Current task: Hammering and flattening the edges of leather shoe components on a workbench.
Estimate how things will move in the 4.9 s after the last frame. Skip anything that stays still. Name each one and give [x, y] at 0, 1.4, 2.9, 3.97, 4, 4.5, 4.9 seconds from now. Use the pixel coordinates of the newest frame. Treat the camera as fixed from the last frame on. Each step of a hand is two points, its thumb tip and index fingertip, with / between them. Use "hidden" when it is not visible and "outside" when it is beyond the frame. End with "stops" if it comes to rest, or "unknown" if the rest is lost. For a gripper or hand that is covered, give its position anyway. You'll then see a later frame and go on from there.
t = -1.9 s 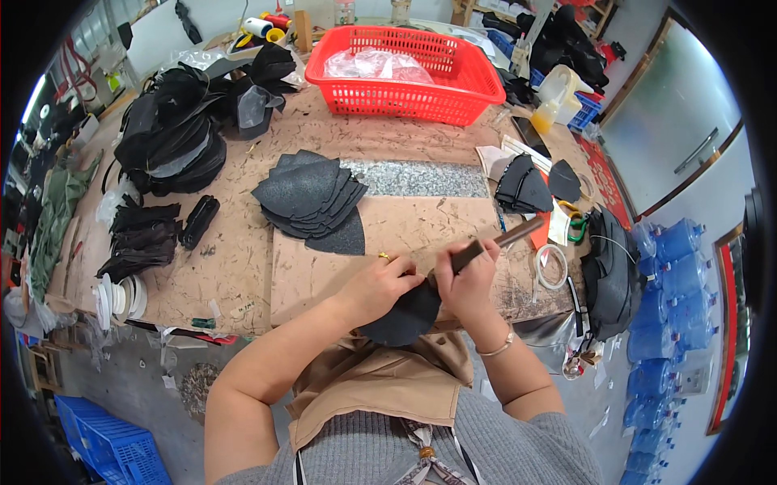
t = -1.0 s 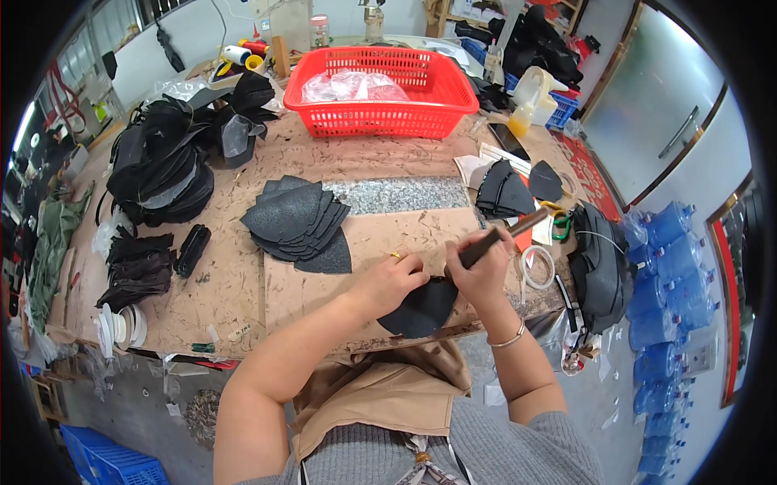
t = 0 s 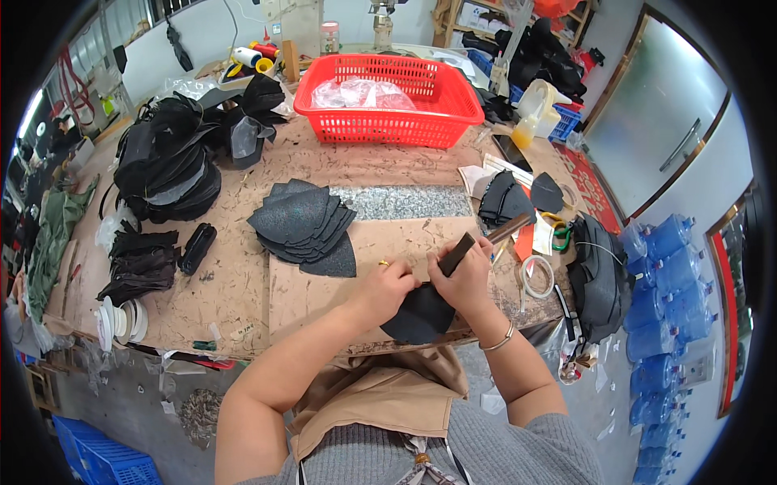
hammer with dark metal head and wooden handle: [460, 253] [464, 245] [437, 244] [421, 241] [422, 244] [409, 245] [410, 245]
left hand: [406, 292]/[415, 286] [403, 284]/[415, 280] [389, 291]/[399, 284] [379, 324]/[387, 298] [378, 326]/[387, 299] [389, 341]/[392, 312] [388, 341]/[390, 313]
right hand: [432, 256]/[443, 258] [438, 247]/[450, 248] [412, 247]/[423, 246] [396, 250]/[408, 251] [396, 252]/[408, 253] [386, 255]/[398, 256] [378, 253]/[390, 254]

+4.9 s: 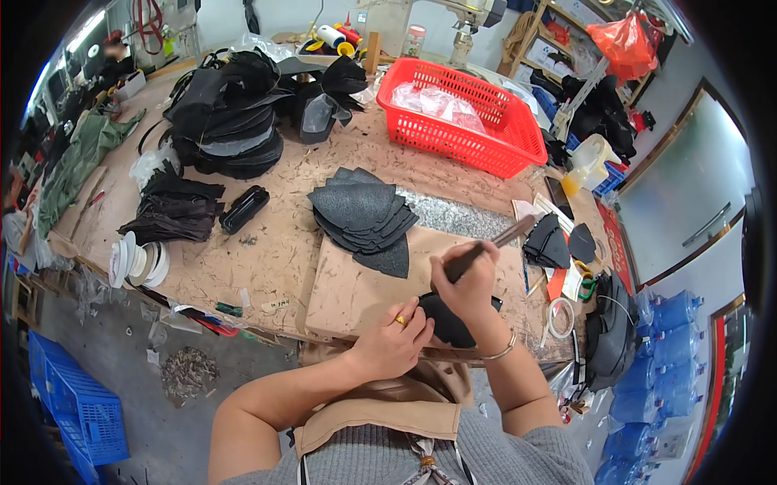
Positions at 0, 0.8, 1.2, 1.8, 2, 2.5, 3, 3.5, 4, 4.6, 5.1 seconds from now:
hammer with dark metal head and wooden handle: [467, 261] [518, 279] [518, 293] [518, 293] [519, 287] [521, 296] [522, 297] [504, 292] [513, 300] [524, 295] [525, 294]
black triangular leather piece: [450, 320] [415, 317] [262, 270] stops
black triangular leather piece: [353, 204] [353, 204] [353, 204] [391, 203] [421, 328] [425, 334] [426, 335] [425, 338] [426, 337] [446, 326] [447, 326]
left hand: [418, 346]/[428, 320] [406, 348]/[418, 337] [331, 249]/[332, 226] [404, 186]/[410, 177] [451, 298]/[456, 293] [451, 307]/[455, 303] [446, 317]/[453, 312] [443, 318]/[453, 312] [437, 314]/[448, 310] [453, 303]/[461, 301] [453, 305]/[463, 304]
right hand: [435, 261]/[447, 264] [500, 266]/[513, 270] [496, 283]/[509, 285] [494, 285]/[509, 282] [502, 278]/[503, 283] [502, 283]/[504, 289] [504, 285]/[504, 290] [478, 287]/[484, 293] [487, 287]/[492, 294] [502, 283]/[510, 290] [496, 276]/[503, 284]

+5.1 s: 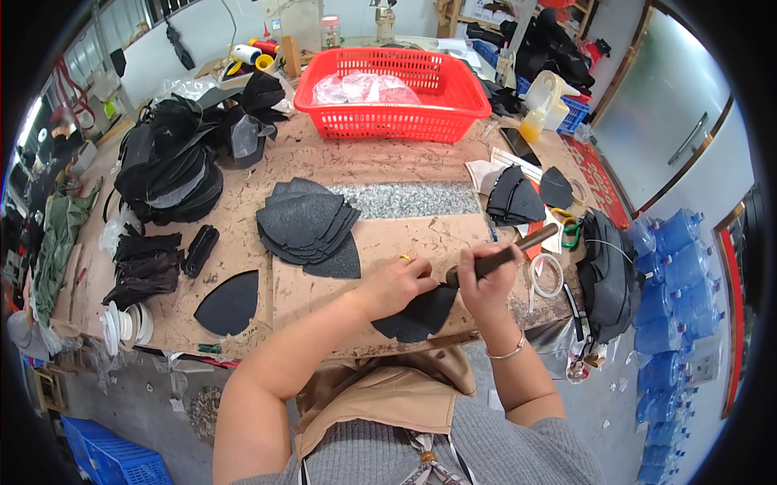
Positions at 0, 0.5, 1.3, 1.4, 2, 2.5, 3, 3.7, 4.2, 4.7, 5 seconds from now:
hammer with dark metal head and wooden handle: [492, 262] [471, 253] [465, 250] [452, 248] [442, 243] [435, 247] [427, 243] [417, 243] [408, 248] [396, 255] [396, 249]
black triangular leather piece: [418, 314] [414, 313] [415, 313] [414, 314] [413, 313] [408, 314] [405, 314] [402, 316] stops
left hand: [421, 290]/[432, 286] [408, 287]/[418, 284] [400, 291]/[410, 280] [399, 292]/[410, 281] [393, 291]/[403, 282] [387, 291]/[393, 284] [380, 293]/[390, 285] [369, 297]/[380, 290] [367, 306]/[372, 295] [365, 308]/[371, 295] [358, 309]/[362, 298]
right hand: [454, 251]/[464, 257] [446, 252]/[453, 257] [432, 245]/[442, 250] [428, 248]/[439, 252] [417, 247]/[426, 250] [405, 246]/[416, 250] [398, 247]/[408, 251] [389, 249]/[400, 253] [379, 257]/[389, 261] [369, 263]/[378, 266] [369, 258]/[379, 260]

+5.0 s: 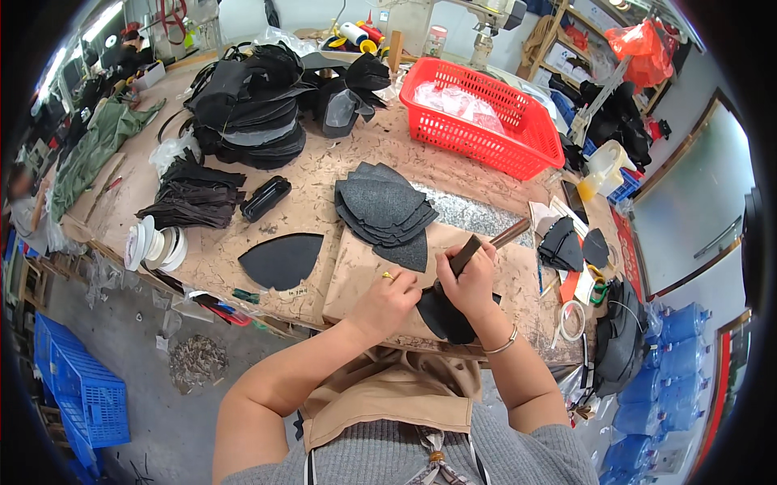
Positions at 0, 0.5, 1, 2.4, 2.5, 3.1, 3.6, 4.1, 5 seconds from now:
hammer with dark metal head and wooden handle: [465, 256] [470, 255] [458, 258] [535, 279] [539, 288] [523, 306] [523, 307] [527, 306] [519, 302]
black triangular leather piece: [447, 316] [446, 314] [444, 314] [468, 308] [468, 327] [309, 223] [288, 251] [282, 273] [256, 255]
black triangular leather piece: [379, 202] [379, 202] [379, 202] [379, 202] [379, 202] [379, 202] [379, 202] [379, 202] [399, 205]
left hand: [409, 300]/[416, 292] [406, 307]/[415, 291] [402, 310]/[411, 297] [445, 355]/[461, 328] [438, 344]/[454, 329] [279, 250]/[285, 232] [293, 290]/[281, 260] [287, 278]/[272, 246] [405, 190]/[412, 182]
right hand: [438, 256]/[447, 261] [444, 250]/[452, 257] [428, 260]/[437, 265] [515, 264]/[519, 270] [524, 273]/[527, 278] [510, 295]/[513, 296] [516, 293]/[518, 292] [517, 294]/[519, 293] [505, 291]/[514, 289]

